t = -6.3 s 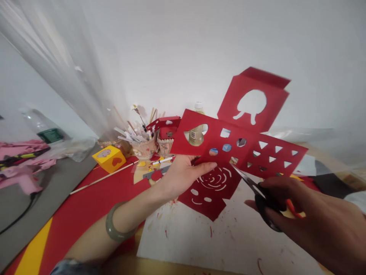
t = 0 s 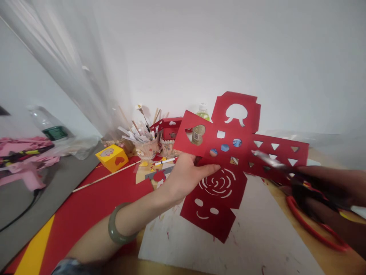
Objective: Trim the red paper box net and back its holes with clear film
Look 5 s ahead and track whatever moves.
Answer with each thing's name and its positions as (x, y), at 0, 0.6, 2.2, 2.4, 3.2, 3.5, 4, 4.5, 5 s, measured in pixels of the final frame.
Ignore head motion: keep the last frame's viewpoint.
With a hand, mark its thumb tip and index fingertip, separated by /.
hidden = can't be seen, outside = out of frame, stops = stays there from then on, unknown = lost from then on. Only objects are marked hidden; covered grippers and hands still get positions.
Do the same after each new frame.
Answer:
red paper box net with cut-out patterns: (229, 151) (208, 138) (210, 149) (212, 148) (222, 173) (222, 201) (219, 210) stops
small black-handled scissors: hidden (259, 192) (253, 202) stops
left hand: (223, 165)/(223, 158) (211, 153)/(212, 148) (205, 162)/(202, 158) (205, 162)/(202, 155) (208, 163)/(206, 164) (210, 163)/(207, 170) (211, 164)/(201, 179) stops

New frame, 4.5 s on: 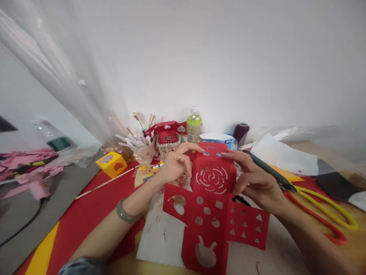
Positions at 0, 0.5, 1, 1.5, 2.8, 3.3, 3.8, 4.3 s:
red paper box net with cut-out patterns: (209, 210) (208, 209) (208, 209) (209, 209) (208, 182) (202, 178) (211, 190) (218, 196)
small black-handled scissors: (240, 200) (240, 200) (240, 200) (240, 200) (248, 205) (261, 197) (263, 188) (255, 184)
left hand: (197, 164)/(191, 179) (198, 163)/(191, 178) (199, 163)/(190, 178) (200, 165)/(192, 179) (201, 162)/(201, 155) (196, 154)/(196, 153) (204, 161)/(203, 160) (210, 168)/(209, 164)
right hand: (234, 184)/(235, 198) (232, 183)/(235, 196) (231, 184)/(235, 195) (231, 182)/(236, 194) (257, 200)/(242, 197) (262, 202)/(251, 190) (274, 199)/(266, 174) (268, 208)/(251, 170)

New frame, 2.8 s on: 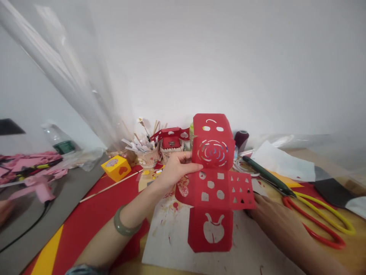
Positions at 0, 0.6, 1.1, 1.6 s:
red paper box net with cut-out patterns: (213, 185) (207, 182) (216, 192) (223, 198)
small black-handled scissors: (249, 210) (262, 202) (263, 191) (256, 186)
left hand: (206, 166)/(205, 160) (201, 159)/(201, 158) (209, 165)/(208, 164) (215, 171)/(214, 169)
right hand: (258, 205)/(244, 202) (263, 207)/(252, 196) (273, 201)/(265, 178) (269, 208)/(252, 174)

